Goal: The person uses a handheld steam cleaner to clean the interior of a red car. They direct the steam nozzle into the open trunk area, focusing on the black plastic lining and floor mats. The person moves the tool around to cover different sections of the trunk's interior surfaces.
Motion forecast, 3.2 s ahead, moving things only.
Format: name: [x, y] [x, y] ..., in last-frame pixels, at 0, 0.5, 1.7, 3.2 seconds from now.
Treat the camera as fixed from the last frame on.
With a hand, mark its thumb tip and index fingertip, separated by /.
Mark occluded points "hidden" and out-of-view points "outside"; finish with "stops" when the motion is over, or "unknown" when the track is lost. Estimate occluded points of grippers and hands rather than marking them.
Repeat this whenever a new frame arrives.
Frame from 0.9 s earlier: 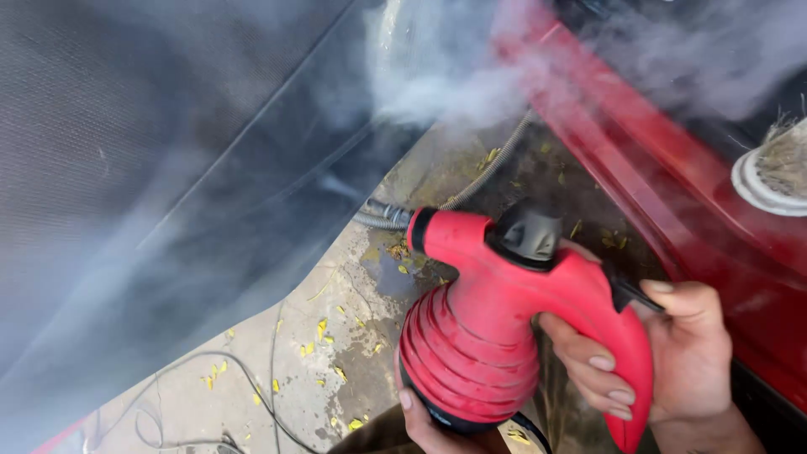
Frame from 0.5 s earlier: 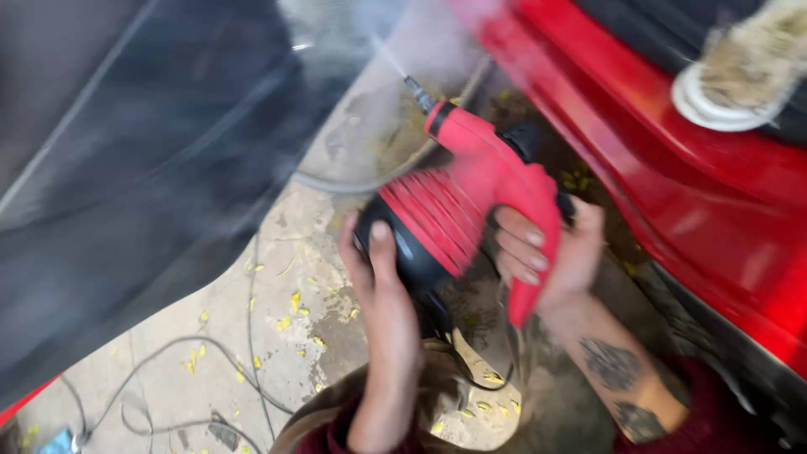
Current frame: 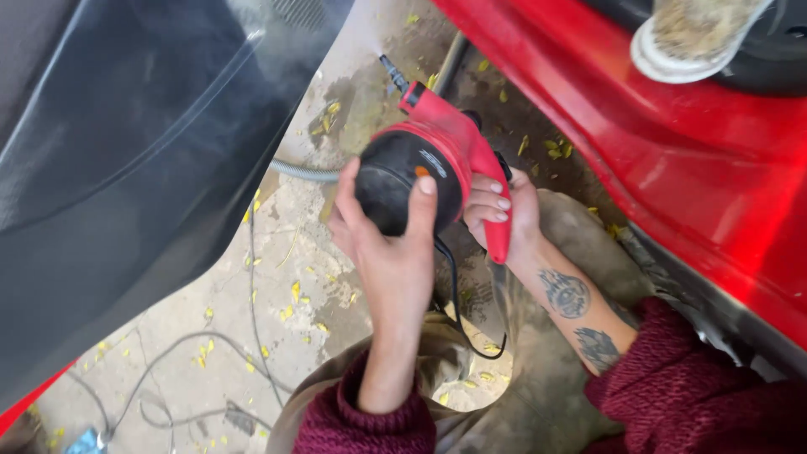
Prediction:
red handheld steam cleaner: [431, 158] [293, 338] outside [521, 283]
left hand: [426, 185]/[350, 162] [291, 406]/[234, 404] outside [418, 302]/[421, 269]
right hand: [502, 168]/[497, 177] [361, 273]/[353, 305] outside [589, 323]/[559, 323]

